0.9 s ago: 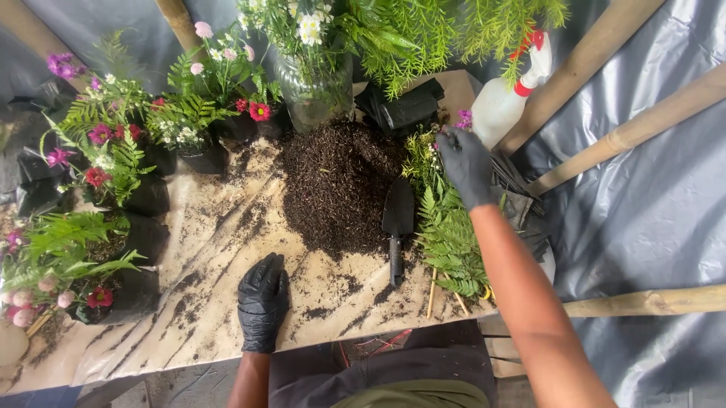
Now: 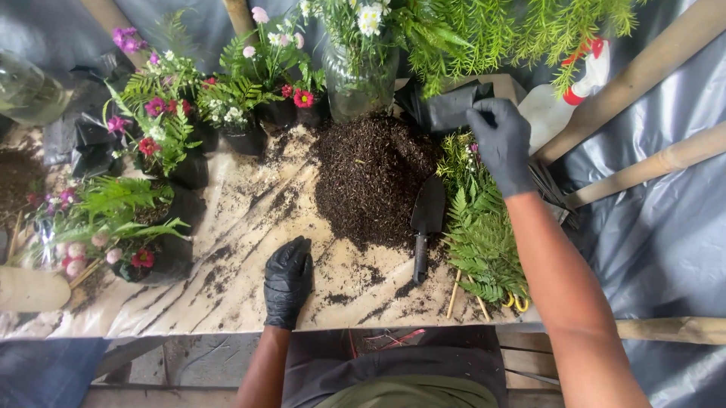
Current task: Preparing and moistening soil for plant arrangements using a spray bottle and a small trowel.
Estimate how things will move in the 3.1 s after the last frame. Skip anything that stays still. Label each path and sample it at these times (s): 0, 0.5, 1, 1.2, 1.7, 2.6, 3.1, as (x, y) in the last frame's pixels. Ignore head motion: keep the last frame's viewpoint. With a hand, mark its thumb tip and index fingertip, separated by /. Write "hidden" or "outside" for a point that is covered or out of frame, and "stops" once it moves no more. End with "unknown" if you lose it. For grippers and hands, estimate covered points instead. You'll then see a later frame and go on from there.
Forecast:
small black plastic planting bag: (457, 105) (366, 243) (367, 297) (355, 281) (352, 269) (330, 239) (322, 250)
left hand: (308, 254)/(311, 241) (370, 243)/(361, 203) (360, 263)/(356, 232) (363, 269)/(355, 251) (344, 250)/(344, 243) (317, 232)/(315, 233) (312, 228)/(304, 234)
right hand: (463, 111)/(469, 106) (365, 271)/(365, 260) (362, 288)/(362, 282) (364, 294)/(361, 286) (381, 282)/(368, 276) (358, 275)/(348, 245) (325, 265)/(317, 261)

